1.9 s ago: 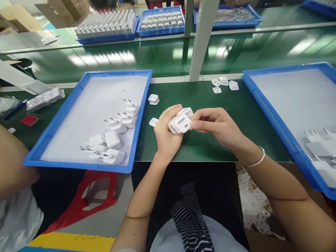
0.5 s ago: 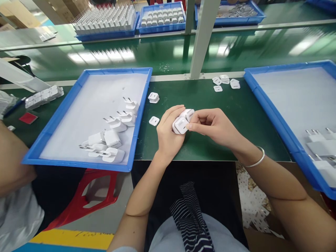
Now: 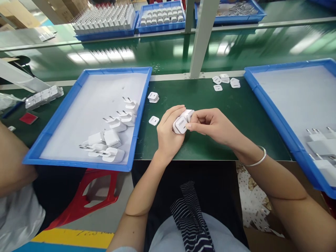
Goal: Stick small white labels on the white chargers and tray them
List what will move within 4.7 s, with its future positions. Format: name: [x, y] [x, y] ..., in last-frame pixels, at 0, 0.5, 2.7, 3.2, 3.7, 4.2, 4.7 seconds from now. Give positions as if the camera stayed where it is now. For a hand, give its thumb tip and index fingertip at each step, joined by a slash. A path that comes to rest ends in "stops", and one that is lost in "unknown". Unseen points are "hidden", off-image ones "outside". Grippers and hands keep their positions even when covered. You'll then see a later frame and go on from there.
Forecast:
left hand: [189, 121]/[188, 112] [199, 125]/[193, 111] [143, 89]/[136, 85] unknown
right hand: [186, 128]/[200, 133] [210, 103]/[217, 114] [189, 113]/[194, 119] [192, 108]/[196, 113] [192, 93]/[199, 102] [328, 122]/outside [294, 131]/outside

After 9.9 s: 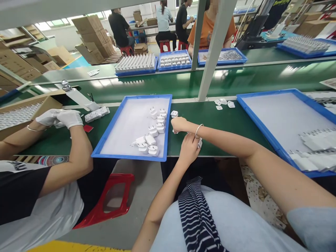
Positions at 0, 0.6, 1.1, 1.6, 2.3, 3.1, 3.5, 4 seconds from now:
white charger: [201, 141] [200, 136] [199, 132] [206, 101] [206, 101] [206, 100] [205, 100] [207, 103]
white charger: [200, 146] [198, 146] [198, 138] [211, 116] stops
small white label: [175, 132] [192, 119] [206, 108] [218, 99] [221, 96] [219, 99] [223, 96] [227, 93]
left hand: [197, 143]/[200, 136] [197, 144]/[201, 136] [198, 137]/[200, 128] [213, 107]/[211, 101] [218, 102]/[212, 101] [219, 103]/[213, 101] [218, 102]/[212, 100] [214, 102]/[214, 99]

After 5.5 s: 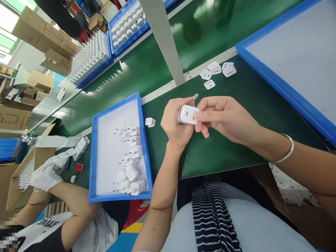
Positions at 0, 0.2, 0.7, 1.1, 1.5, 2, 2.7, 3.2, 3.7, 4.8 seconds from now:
white charger: [186, 115] [187, 115] [186, 115] [187, 115] [187, 115] [188, 115] [189, 115] [184, 118] [180, 120] hidden
small white label: [190, 115] [190, 116] [189, 115] [190, 115] [190, 115] [191, 115] [192, 115] [185, 118] [180, 120] hidden
thin grey strip: [194, 98] [195, 99] [194, 99] [195, 99] [195, 98] [196, 99] [196, 99] [193, 101] [199, 104] hidden
left hand: [200, 107]/[194, 104] [201, 108]/[195, 103] [199, 109]/[193, 104] [201, 107]/[196, 104] [201, 108]/[196, 103] [201, 109]/[195, 103] [197, 107]/[196, 104] [197, 106]/[193, 103] [201, 107]/[191, 106] [119, 156]/[114, 152]
right hand: [191, 116]/[199, 121] [192, 117]/[200, 121] [193, 118]/[198, 121] [191, 116]/[201, 121] [193, 116]/[201, 121] [191, 118]/[201, 121] [189, 118]/[202, 122] [182, 122]/[199, 130] [195, 122]/[190, 127] [204, 86]/[212, 90]

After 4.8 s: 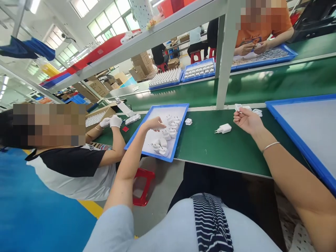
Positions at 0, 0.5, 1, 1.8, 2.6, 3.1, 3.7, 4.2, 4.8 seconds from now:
white charger: [224, 129] [224, 129] [224, 129] [221, 108] [224, 106] [222, 64] [209, 69] [214, 76] [216, 78]
small white label: hidden hidden hidden [235, 103] [234, 107] [242, 50] [229, 62] [219, 74] [220, 77]
thin grey strip: hidden hidden hidden hidden hidden [232, 51] [215, 61] [223, 67] [226, 69]
left hand: [167, 122]/[163, 121] [171, 113]/[169, 112] [217, 128]/[216, 116] [231, 109]/[232, 110] [237, 113]/[235, 109] [243, 76]/[243, 57] [223, 78]/[220, 72] [226, 85]/[231, 78] [227, 87]/[233, 81]
right hand: [236, 107]/[240, 111] [236, 107]/[232, 109] [238, 103]/[235, 105] [233, 104]/[231, 107] [233, 107]/[238, 108] [244, 52]/[243, 56] [231, 63]/[233, 57] [224, 75]/[222, 66] [223, 76]/[220, 71]

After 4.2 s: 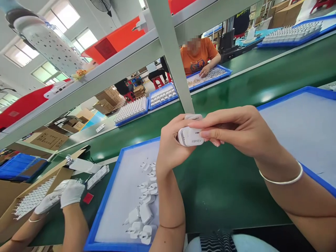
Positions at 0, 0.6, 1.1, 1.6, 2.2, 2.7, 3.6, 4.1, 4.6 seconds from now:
white charger: [187, 137] [190, 138] [191, 138] [192, 138] [194, 136] [193, 133] [189, 127] hidden hidden
small white label: [193, 137] [196, 139] [196, 138] [197, 137] [198, 136] [197, 133] [190, 127] hidden hidden
left hand: [205, 136]/[208, 130] [207, 138]/[213, 133] [205, 137]/[209, 136] [204, 137]/[211, 133] [205, 136]/[210, 134] [208, 132]/[208, 133] [187, 130]/[193, 124] unknown
right hand: [199, 134]/[192, 129] [199, 135]/[192, 132] [198, 134]/[198, 132] [199, 134]/[204, 136] [199, 134]/[208, 135] [198, 129]/[203, 130] [222, 111]/[221, 113] [264, 84]/[265, 93] [277, 64]/[267, 79]

